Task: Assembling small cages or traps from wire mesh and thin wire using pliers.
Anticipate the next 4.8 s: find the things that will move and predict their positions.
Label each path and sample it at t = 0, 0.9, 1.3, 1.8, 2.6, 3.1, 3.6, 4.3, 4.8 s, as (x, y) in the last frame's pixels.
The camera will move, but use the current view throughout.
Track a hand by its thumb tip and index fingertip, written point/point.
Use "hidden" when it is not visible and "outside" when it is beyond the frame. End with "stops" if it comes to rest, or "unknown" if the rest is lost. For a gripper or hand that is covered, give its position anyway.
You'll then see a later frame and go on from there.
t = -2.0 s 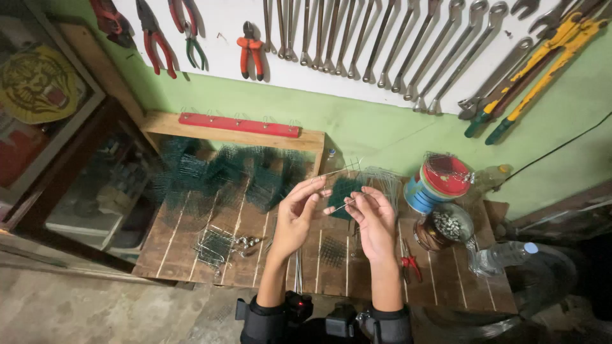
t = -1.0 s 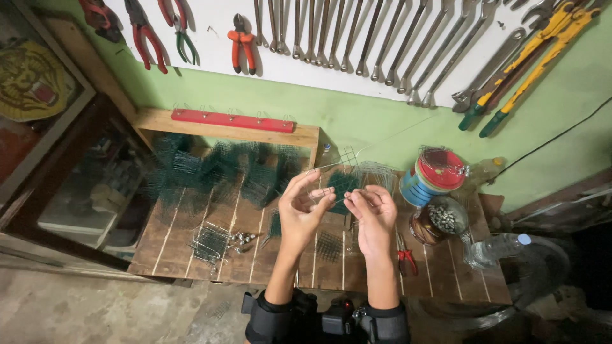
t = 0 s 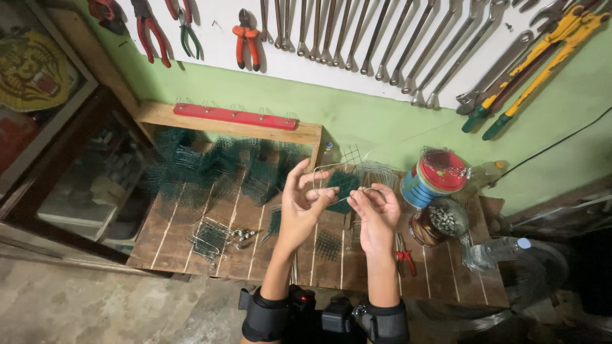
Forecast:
left hand: (328, 193)/(308, 161) (334, 199)/(319, 159) (334, 202)/(317, 160) (339, 204)/(323, 162) (336, 203)/(316, 158) (340, 201)/(304, 154) (348, 198)/(343, 167) (343, 194)/(335, 164) (347, 197)/(342, 166)
right hand: (360, 195)/(372, 184) (363, 193)/(368, 181) (363, 195)/(369, 182) (367, 198)/(373, 186) (364, 198)/(370, 185) (361, 197)/(367, 184) (366, 195)/(373, 182) (375, 190)/(376, 179) (382, 195)/(387, 186)

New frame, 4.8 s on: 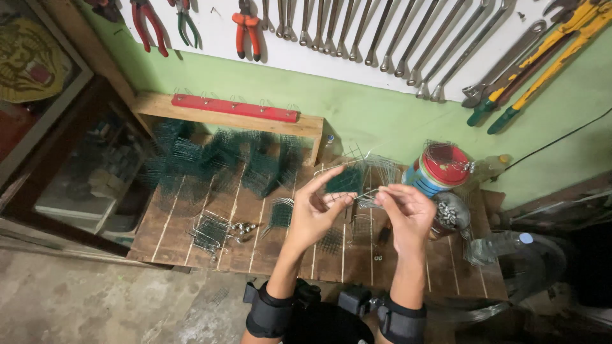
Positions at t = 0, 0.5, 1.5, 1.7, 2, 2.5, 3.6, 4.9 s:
bent wire frame with mesh piece: (346, 181) (355, 187) (354, 187) (356, 188) (357, 189) (353, 190) (353, 191) (348, 191)
left hand: (348, 198)/(342, 167) (351, 205)/(351, 174) (351, 206)/(351, 174) (353, 207)/(352, 175) (354, 207)/(352, 176) (350, 209)/(350, 176) (348, 211)/(350, 178) (343, 208)/(343, 177)
right hand: (383, 195)/(388, 186) (385, 205)/(385, 193) (383, 208)/(389, 193) (386, 209)/(390, 195) (386, 210)/(389, 198) (383, 211)/(384, 198) (382, 213)/(383, 200) (372, 210)/(372, 197)

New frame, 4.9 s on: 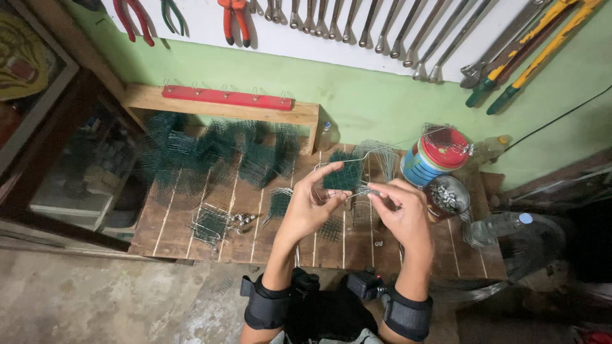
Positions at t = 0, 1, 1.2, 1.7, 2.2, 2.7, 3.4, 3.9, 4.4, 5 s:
bent wire frame with mesh piece: (346, 178) (343, 178) (342, 178) (341, 177) (340, 176) (347, 160) (358, 149) (367, 157) (378, 155) (409, 159)
red-handled needle-nose pliers: (405, 237) (405, 237) (405, 237) (405, 237) (405, 237) (405, 237) (405, 237) (421, 219) (422, 222) (563, 182)
left hand: (341, 195)/(340, 164) (340, 197)/(339, 165) (339, 197)/(338, 165) (336, 197)/(335, 165) (335, 193)/(332, 161) (348, 177)/(341, 145) (360, 168)/(340, 140) (369, 178)/(351, 151) (381, 175)/(364, 147) (419, 181)/(407, 152)
right hand: (371, 196)/(371, 183) (371, 193)/(371, 185) (371, 192)/(370, 185) (371, 191)/(367, 184) (382, 188)/(391, 179) (435, 179)/(440, 174) (445, 179)/(447, 175) (400, 219)/(408, 216) (404, 221)/(408, 217) (446, 173)/(451, 164)

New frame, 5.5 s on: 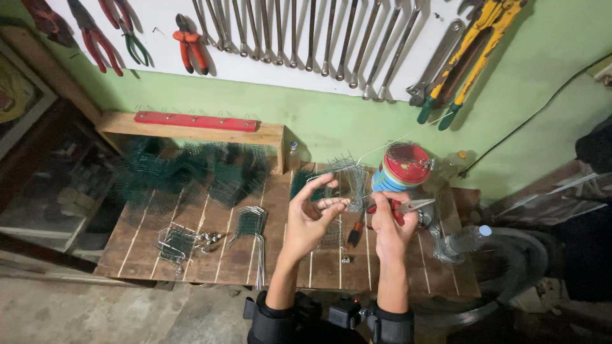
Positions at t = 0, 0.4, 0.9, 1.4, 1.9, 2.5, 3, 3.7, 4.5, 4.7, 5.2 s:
bent wire frame with mesh piece: (338, 184) (341, 184) (342, 185) (342, 186) (341, 186) (345, 185) (334, 180) (338, 185) (345, 190) (348, 194) (351, 204)
red-handled needle-nose pliers: (402, 207) (404, 211) (401, 209) (400, 210) (392, 208) (401, 210) (379, 209) (374, 205) (385, 212) (388, 215) (378, 215)
left hand: (342, 207)/(332, 176) (344, 206)/(334, 175) (344, 205)/(333, 176) (342, 205)/(334, 178) (340, 208)/(331, 180) (346, 207)/(338, 180) (333, 200)/(320, 175) (341, 204)/(332, 182) (342, 211)/(335, 179) (341, 215)/(338, 184) (341, 220)/(346, 194)
right hand: (378, 196)/(383, 196) (383, 198)/(387, 197) (385, 198)/(387, 197) (383, 199)/(382, 198) (367, 204)/(364, 199) (374, 200)/(373, 196) (381, 205)/(366, 202) (369, 203)/(365, 212) (373, 207)/(377, 209) (371, 210)/(378, 210) (368, 215)/(379, 213)

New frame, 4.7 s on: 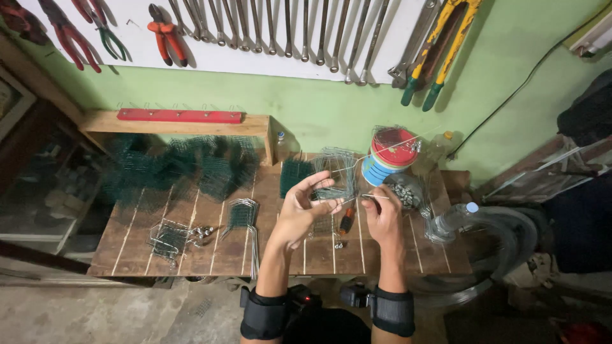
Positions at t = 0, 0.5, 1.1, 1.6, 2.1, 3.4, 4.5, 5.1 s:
red-handled needle-nose pliers: (373, 199) (366, 200) (359, 201) (358, 205) (359, 206) (367, 203) (384, 204) (377, 197)
left hand: (332, 204)/(328, 174) (333, 209)/(337, 184) (327, 194)/(326, 174) (331, 195)/(334, 183) (329, 198)/(335, 185) (338, 201)/(328, 175) (335, 201)/(325, 180) (335, 199)/(323, 174)
right hand: (362, 198)/(369, 197) (359, 203)/(370, 201) (346, 205)/(348, 200) (346, 204)/(345, 202) (346, 205)/(347, 207) (358, 198)/(354, 189) (363, 195)/(362, 186) (373, 196)/(364, 187)

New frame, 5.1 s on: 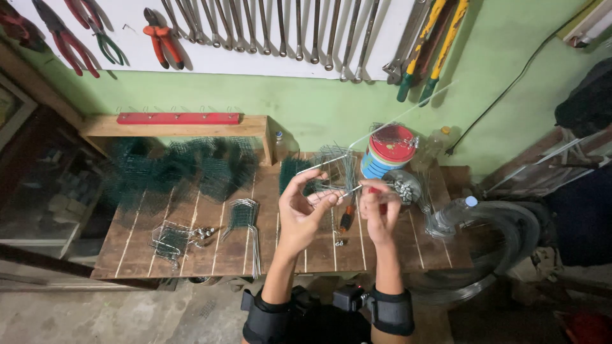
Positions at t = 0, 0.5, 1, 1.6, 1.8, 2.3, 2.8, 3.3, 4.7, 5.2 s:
bent wire frame with mesh piece: (331, 178) (329, 178) (329, 178) (327, 179) (326, 180) (335, 187) (341, 188) (341, 189) (325, 178) (324, 177)
left hand: (332, 197)/(320, 172) (331, 198)/(319, 171) (331, 199)/(319, 173) (329, 200)/(317, 174) (329, 201)/(317, 175) (331, 210)/(323, 174) (336, 209)/(331, 176) (336, 208)/(332, 175) (326, 198)/(314, 170) (327, 200)/(315, 174)
right hand: (371, 193)/(362, 185) (364, 196)/(361, 188) (363, 194)/(360, 199) (363, 197)/(361, 194) (362, 197)/(355, 199) (365, 205)/(356, 196) (370, 203)/(365, 201) (369, 205)/(368, 200) (360, 188)/(356, 185) (359, 188)/(353, 185)

